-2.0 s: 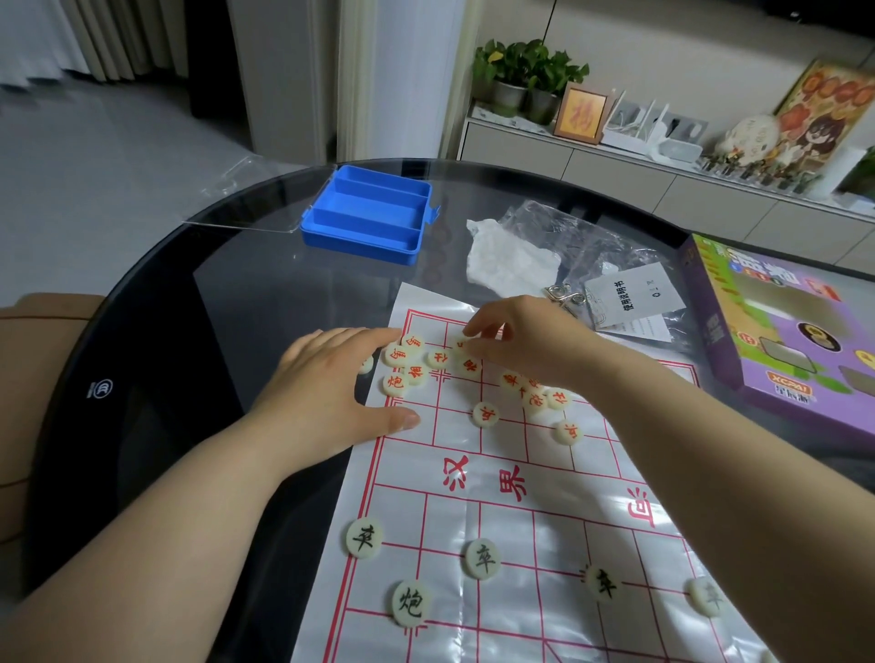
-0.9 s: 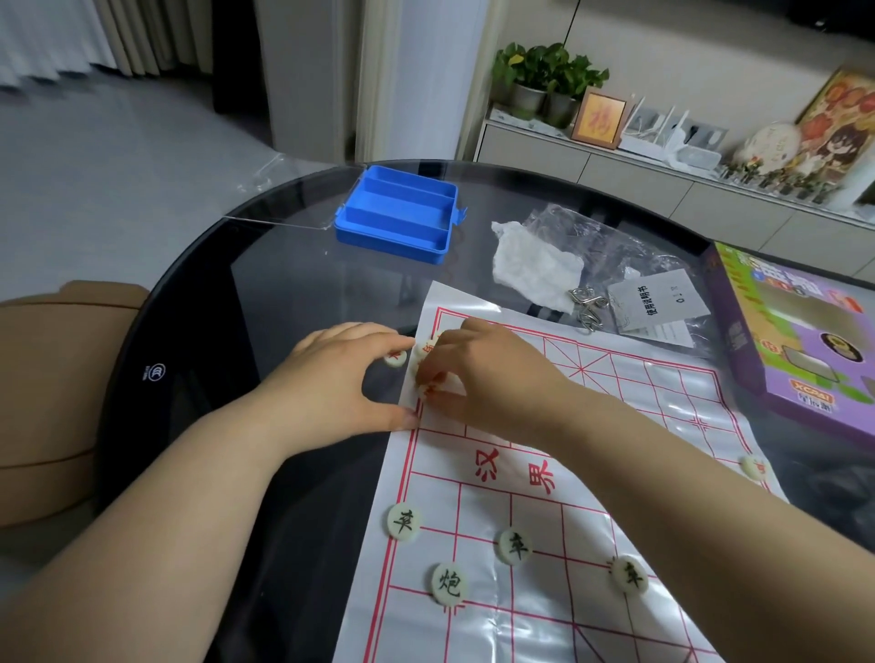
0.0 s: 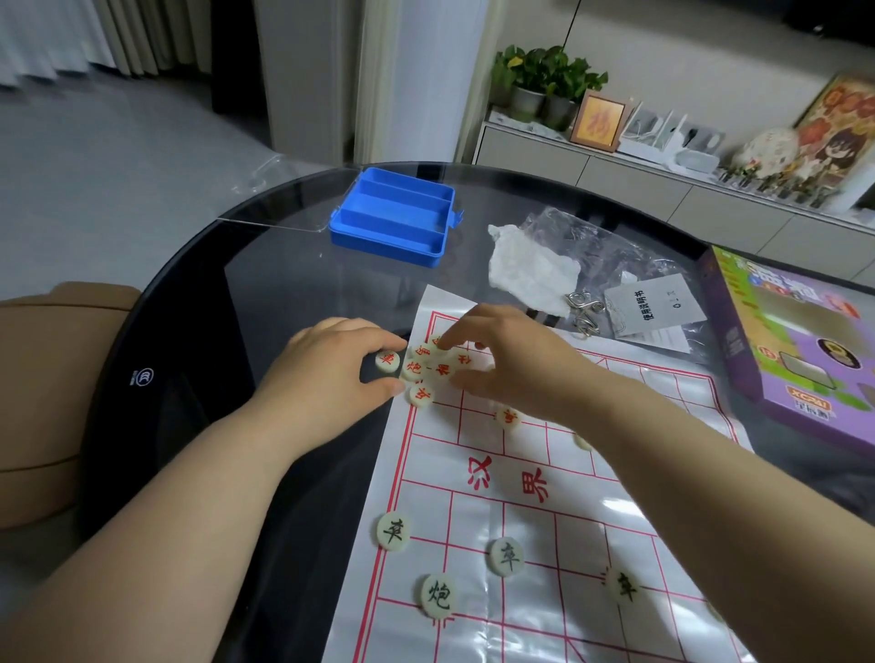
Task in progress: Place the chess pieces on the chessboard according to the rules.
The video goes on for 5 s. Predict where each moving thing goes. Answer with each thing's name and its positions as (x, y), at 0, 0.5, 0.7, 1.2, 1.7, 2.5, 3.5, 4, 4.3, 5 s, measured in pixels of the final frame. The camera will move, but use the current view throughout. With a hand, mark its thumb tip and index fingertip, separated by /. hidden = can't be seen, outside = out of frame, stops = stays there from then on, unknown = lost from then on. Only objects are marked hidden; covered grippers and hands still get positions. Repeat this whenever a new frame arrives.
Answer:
round red horse chess piece: (456, 342) (472, 337) stops
round red advisor chess piece: (496, 372) (496, 372) (496, 372) (496, 372) (498, 370) (623, 362) (614, 362) stops
left hand: (409, 364)/(415, 320) (406, 355)/(407, 326) (404, 354)/(404, 323) (389, 346)/(395, 304) (387, 338)/(395, 295) (393, 343)/(394, 307) (398, 345)/(396, 310) (398, 342)/(394, 311) stops
right hand: (442, 366)/(423, 333) (472, 341)/(452, 327) (496, 330)/(476, 313) (489, 339)/(470, 326) (487, 371)/(472, 351) (621, 359)/(600, 345) (643, 378)/(614, 355) (578, 406)/(557, 376) (574, 398)/(556, 374) (572, 391)/(562, 370)

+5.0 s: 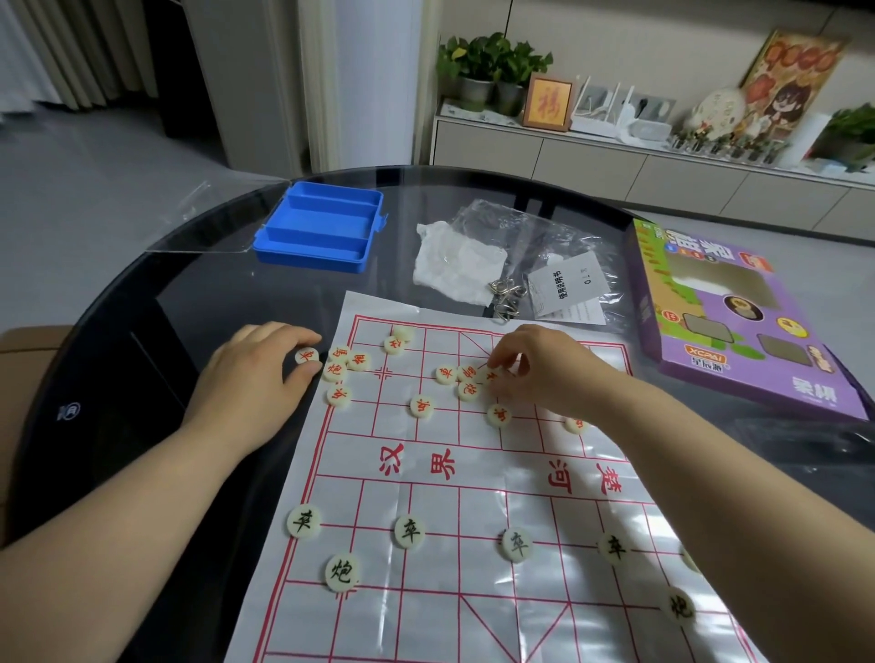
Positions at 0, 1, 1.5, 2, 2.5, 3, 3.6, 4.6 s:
round red elephant chess piece: (488, 375) (597, 365) (609, 395) (605, 394) (567, 348) (536, 319) (554, 338) hidden
left hand: (313, 351)/(312, 325) (345, 363)/(327, 324) (351, 366)/(327, 326) (334, 356)/(325, 327) stops
right hand: (483, 374)/(478, 356) (588, 366)/(580, 356) (611, 385)/(584, 360) (602, 392)/(585, 371) (567, 345)/(552, 333) (531, 316)/(516, 304) (558, 338)/(540, 326) (527, 336)/(512, 325)

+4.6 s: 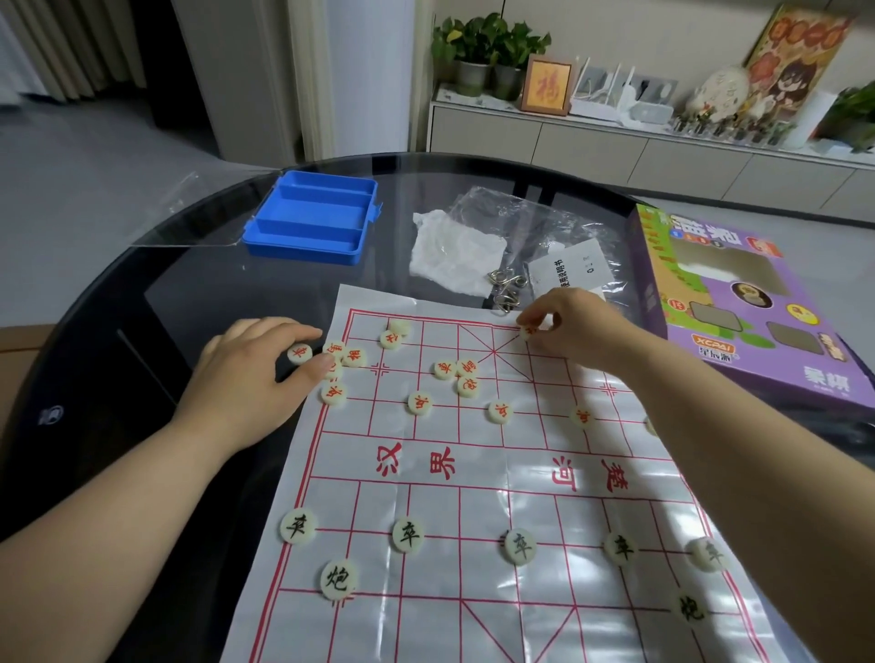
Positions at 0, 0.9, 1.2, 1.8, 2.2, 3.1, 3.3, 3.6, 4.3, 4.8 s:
round red chariot chess piece: (299, 353) (295, 355) (290, 355) (291, 349) (422, 361) (413, 365) (414, 364) (416, 367) (414, 363) (401, 366)
round red cannon chess piece: (466, 385) (466, 385) (463, 384) (492, 351) (589, 361) (598, 376) (602, 383) (617, 387) (611, 382) hidden
left hand: (325, 352)/(318, 324) (302, 346)/(319, 317) (300, 346)/(314, 310) (298, 349)/(310, 311) (438, 350)/(455, 296) (415, 363)/(431, 321) (419, 362)/(432, 321) (419, 365)/(433, 321) (418, 360)/(425, 316) (408, 365)/(416, 303)
right hand: (528, 327)/(513, 316) (474, 362)/(448, 340) (461, 381)/(442, 362) (484, 342)/(476, 342) (580, 353)/(564, 343) (588, 372)/(577, 361) (590, 374)/(602, 368) (625, 387)/(589, 372) (605, 385)/(593, 364) (587, 374)/(577, 345)

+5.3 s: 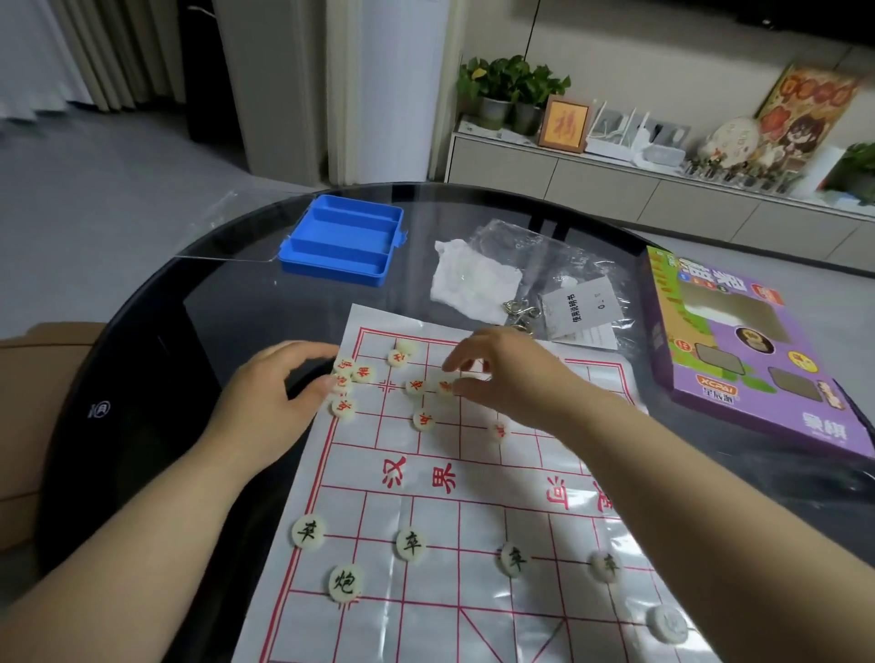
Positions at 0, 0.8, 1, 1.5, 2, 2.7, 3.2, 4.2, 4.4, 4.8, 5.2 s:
round red horse chess piece: (405, 347) (405, 347) (405, 347) (405, 347) (405, 347) (428, 342) (440, 348) hidden hidden (435, 354) (435, 354)
round red advisor chess piece: (398, 357) (398, 357) (398, 357) (398, 357) (398, 357) (398, 357) (398, 357) (399, 358) (402, 351) (491, 334) (460, 345)
right hand: (446, 371)/(433, 355) (367, 330)/(385, 325) (339, 326)/(369, 325) (358, 327)/(353, 314) (410, 334)/(399, 322) (418, 337)/(410, 326) (442, 334)/(426, 331) (394, 351)/(384, 337) (397, 342)/(388, 331) (484, 333)/(480, 327) (457, 344)/(451, 323)

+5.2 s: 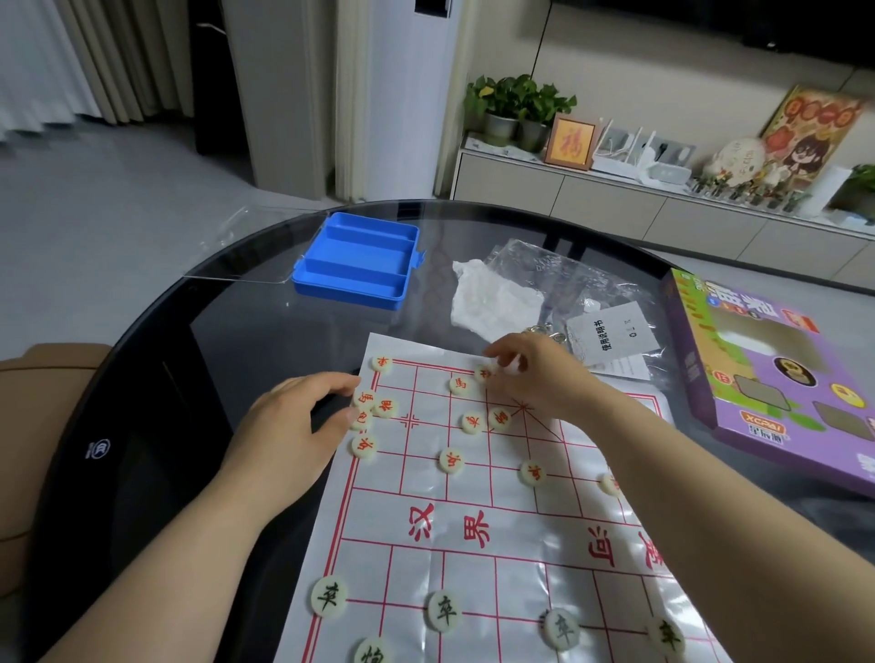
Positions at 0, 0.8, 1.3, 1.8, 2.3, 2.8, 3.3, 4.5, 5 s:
round red horse chess piece: (459, 384) (452, 380) stops
round red-lettered chess piece: (386, 406) (386, 406) (386, 406) (386, 406) (385, 404) (439, 387) (566, 421) hidden hidden
round red-lettered chess piece: (364, 398) (364, 398) (364, 398) (364, 398) (364, 398) (362, 399) hidden (602, 409) (563, 436)
left hand: (350, 394)/(355, 363) (352, 393)/(352, 358) (353, 396)/(354, 363) (355, 397)/(356, 362) (352, 395)/(353, 359) (370, 406)/(361, 367) (389, 394)/(373, 366) (617, 410)/(629, 355) (484, 359)/(495, 336)
right hand: (482, 374)/(475, 351) (447, 376)/(438, 338) (438, 370)/(441, 353) (439, 368)/(431, 352) (366, 401)/(357, 367) (421, 385)/(417, 366) (560, 414)/(545, 389) (649, 404)/(634, 378) (624, 410)/(611, 394)

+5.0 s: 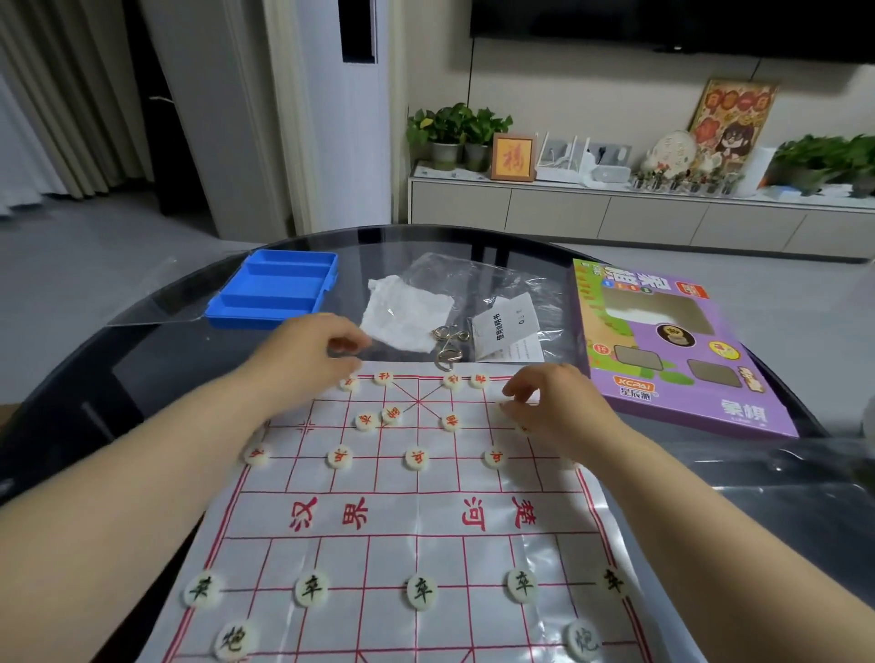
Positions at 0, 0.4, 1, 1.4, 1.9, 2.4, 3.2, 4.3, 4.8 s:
round red horse chess piece: (350, 381) (349, 381) (316, 377) stops
round red-lettered chess piece: hidden hidden (503, 408) (504, 400) (513, 374) hidden hidden (501, 381) (501, 381)
round red general chess piece: (391, 414) (391, 414) (391, 414) (391, 414) (391, 414) (391, 414) (414, 375) hidden hidden
round red cannon chess piece: (249, 430) (249, 430) (249, 430) (249, 430) (249, 430) (249, 430) (248, 430) (296, 421) (297, 422)
left hand: (364, 359)/(377, 338) (361, 382)/(367, 335) (339, 375)/(334, 317) (364, 389)/(361, 354) (365, 386)/(358, 352) (259, 392)/(272, 369) (252, 426)/(265, 396) (309, 411)/(319, 371) (313, 415)/(331, 387)
right hand: (503, 389)/(497, 377) (494, 385)/(490, 375) (534, 367)/(520, 357) (488, 398)/(490, 384) (498, 369)/(507, 358) (408, 390)/(397, 370) (404, 370)/(406, 357) (363, 389)/(358, 381) (374, 387)/(373, 381)

